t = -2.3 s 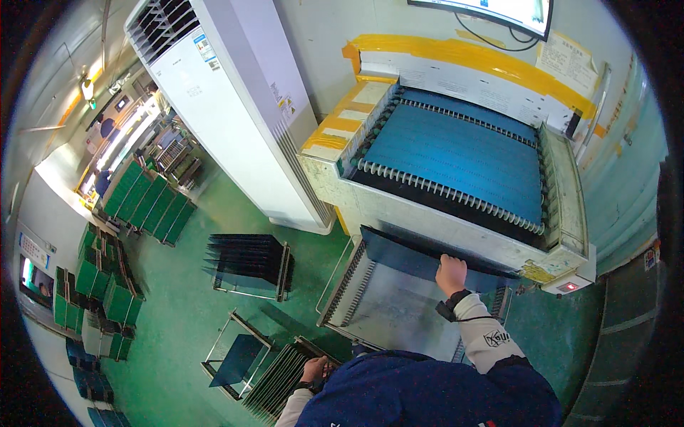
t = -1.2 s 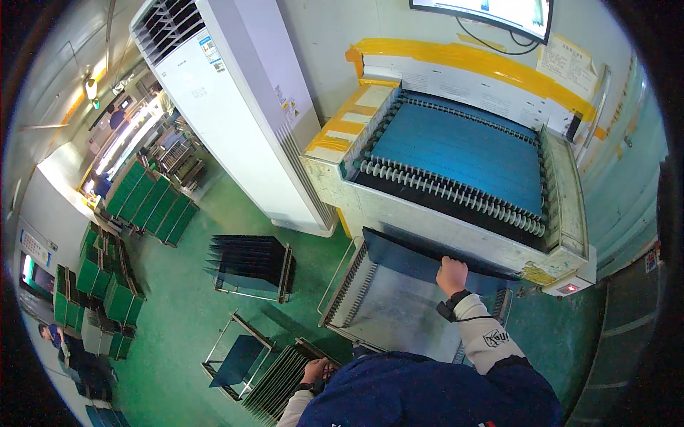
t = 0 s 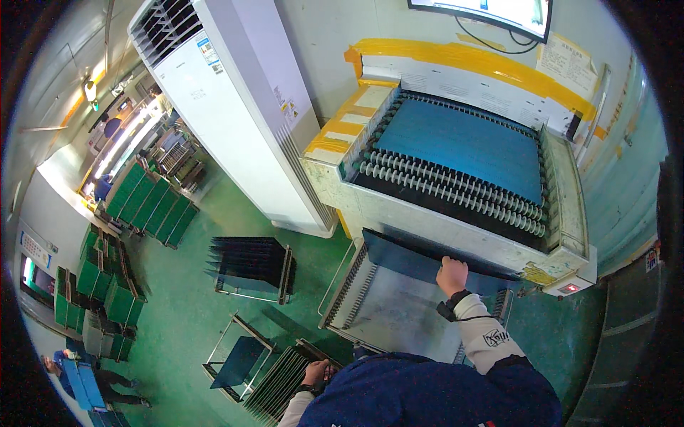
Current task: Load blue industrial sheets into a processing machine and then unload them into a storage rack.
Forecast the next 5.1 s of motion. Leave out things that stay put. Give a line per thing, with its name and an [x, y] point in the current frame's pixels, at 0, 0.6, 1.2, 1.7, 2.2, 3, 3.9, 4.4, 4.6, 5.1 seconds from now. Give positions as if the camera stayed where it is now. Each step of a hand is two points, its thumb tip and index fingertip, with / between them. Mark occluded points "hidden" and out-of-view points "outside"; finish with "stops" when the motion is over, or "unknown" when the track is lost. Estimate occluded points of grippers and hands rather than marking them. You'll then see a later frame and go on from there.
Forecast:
blue rectangular sheet: [431, 267] [433, 267] [431, 269] [434, 272] [478, 180] [469, 207] [465, 192] [462, 190] stops
right hand: [443, 269]/[446, 266] [444, 269]/[447, 266] [441, 268]/[445, 267] [444, 263]/[449, 261] [529, 220]/[527, 216] [471, 247]/[470, 248] [458, 239]/[457, 243] [459, 232]/[457, 235] stops

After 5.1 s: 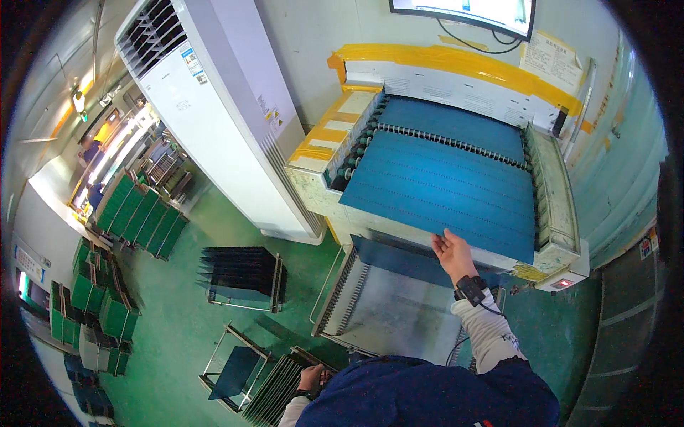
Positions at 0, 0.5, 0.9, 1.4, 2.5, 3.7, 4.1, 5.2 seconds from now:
blue rectangular sheet: [445, 190] [446, 189] [450, 177] stops
right hand: [448, 230]/[445, 233] [451, 227]/[445, 231] [433, 251]/[436, 249] [436, 273]/[441, 270] stops

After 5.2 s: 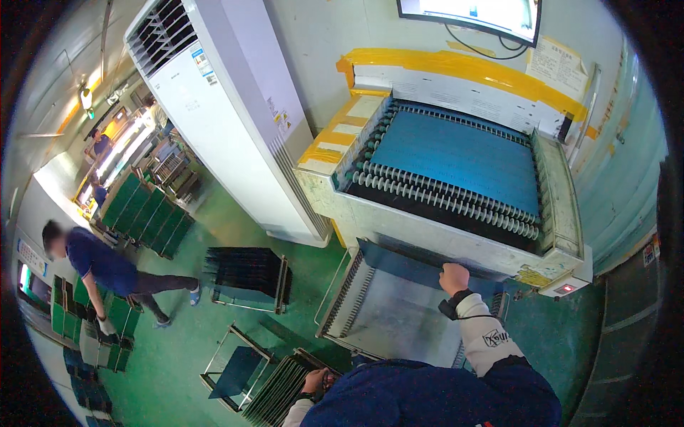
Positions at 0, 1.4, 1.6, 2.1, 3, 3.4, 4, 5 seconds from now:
blue rectangular sheet: [429, 269] [439, 208] [439, 221] [449, 218] [447, 215] [446, 211] [448, 207] [450, 199]
right hand: [442, 275]/[446, 272] [472, 256]/[471, 247] [467, 266]/[465, 263] [461, 259]/[458, 260] [448, 256]/[444, 261] [448, 253]/[444, 258] [450, 246]/[446, 251] [453, 238]/[450, 243]

